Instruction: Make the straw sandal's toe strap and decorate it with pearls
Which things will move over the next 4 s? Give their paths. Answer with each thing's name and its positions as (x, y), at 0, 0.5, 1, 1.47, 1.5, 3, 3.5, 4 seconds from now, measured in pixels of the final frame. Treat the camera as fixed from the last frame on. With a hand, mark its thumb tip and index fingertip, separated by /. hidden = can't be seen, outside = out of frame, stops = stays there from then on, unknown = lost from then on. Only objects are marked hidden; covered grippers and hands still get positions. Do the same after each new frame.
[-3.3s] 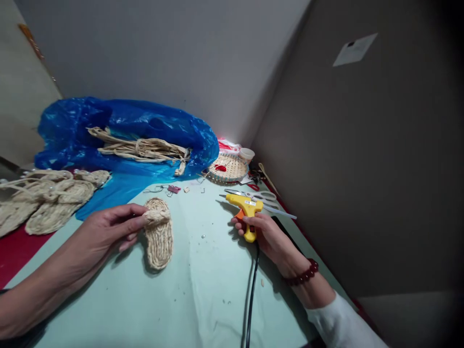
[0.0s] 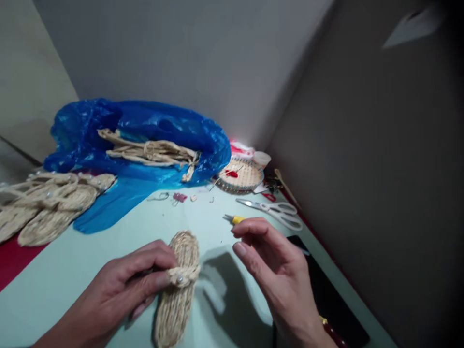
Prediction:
small woven straw sandal: (178, 288) (182, 242) (185, 206) (183, 200) (183, 200) (189, 208) (188, 204) (186, 208)
white pearl bead: (180, 278) (179, 235) (178, 199) (183, 196) (183, 195) (193, 208) (195, 212) (194, 214)
white pearl bead: hidden hidden hidden hidden hidden (201, 181) (193, 191) (191, 195)
right hand: (236, 245)/(235, 241) (265, 135)/(266, 133) (245, 160)/(246, 157) (248, 165)/(248, 162) (248, 164)/(248, 161) (200, 180)/(195, 185) (195, 183)/(190, 198) (194, 197)/(179, 197)

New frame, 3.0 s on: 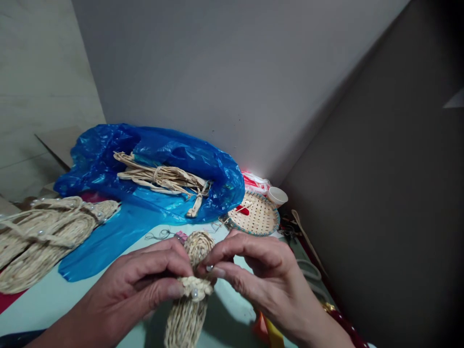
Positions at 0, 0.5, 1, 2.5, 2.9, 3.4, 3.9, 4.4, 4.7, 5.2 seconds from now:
small woven straw sandal: (190, 292) (189, 294) (186, 298) (190, 287) (180, 254) (176, 235) (173, 236) (190, 297) outside hidden
white pearl bead: (195, 293) (197, 298) (196, 297) (193, 280) (181, 246) (171, 228) (172, 230) (184, 310) hidden hidden
white pearl bead: (210, 269) (198, 287) (195, 288) (195, 273) (181, 240) (170, 224) (171, 226) (185, 294) outside outside
left hand: (193, 276)/(193, 294) (190, 283)/(193, 299) (190, 281)/(195, 296) (187, 270)/(190, 279) (173, 243)/(178, 244) (162, 227)/(166, 227) (164, 228)/(167, 232) (170, 299)/(178, 315) unknown
right hand: (209, 268)/(201, 273) (202, 282)/(192, 290) (197, 290)/(178, 292) (198, 287)/(193, 272) (274, 190)/(272, 190) (263, 197)/(264, 192) unknown

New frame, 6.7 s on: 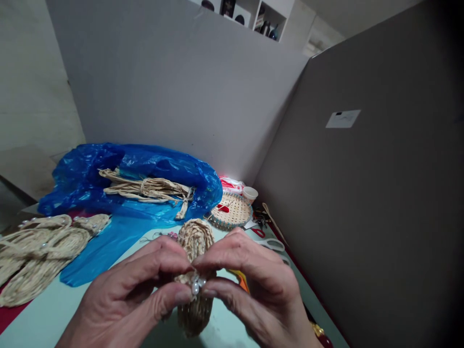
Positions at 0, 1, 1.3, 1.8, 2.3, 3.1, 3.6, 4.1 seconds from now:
small woven straw sandal: (195, 278) (201, 286) (200, 292) (203, 294) (205, 289) (207, 288) (207, 303) outside
white pearl bead: (195, 290) (195, 288) (192, 288) (194, 284) (194, 282) (192, 281) (189, 295) outside
white pearl bead: (195, 279) (195, 280) (194, 281) hidden hidden (192, 273) (184, 305) outside
white pearl bead: (202, 283) (202, 283) (200, 284) hidden hidden (206, 276) (192, 315) outside
left hand: (190, 276)/(192, 282) (190, 268)/(192, 286) (193, 269)/(196, 279) (196, 277)/(195, 273) (198, 271)/(192, 280) (194, 267)/(192, 278) (196, 283)/(189, 296) (179, 320)/outside
right hand: (198, 293)/(192, 273) (200, 284)/(190, 272) (198, 291)/(189, 286) (198, 279)/(187, 283) (199, 274)/(191, 280) (205, 273)/(194, 263) (206, 289)/(199, 296) (226, 265)/(229, 284)

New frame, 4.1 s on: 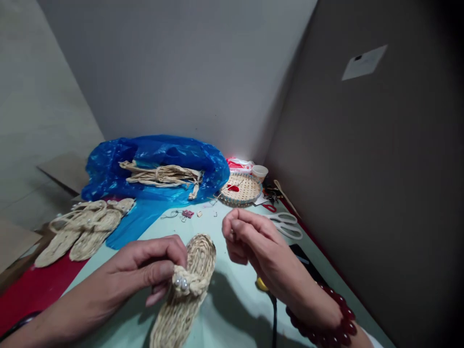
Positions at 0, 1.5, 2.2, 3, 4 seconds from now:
small woven straw sandal: (184, 292) (177, 286) stops
white pearl bead: (178, 282) (181, 290) (183, 296) hidden hidden
left hand: (184, 260)/(181, 283) (181, 292)/(181, 288) (188, 296)/(183, 304) (188, 294)/(191, 300) (184, 288)/(190, 291)
right hand: (223, 223)/(226, 238) (222, 269)/(215, 274) (201, 276)/(195, 282) (188, 293)/(180, 289) (190, 276)/(189, 283)

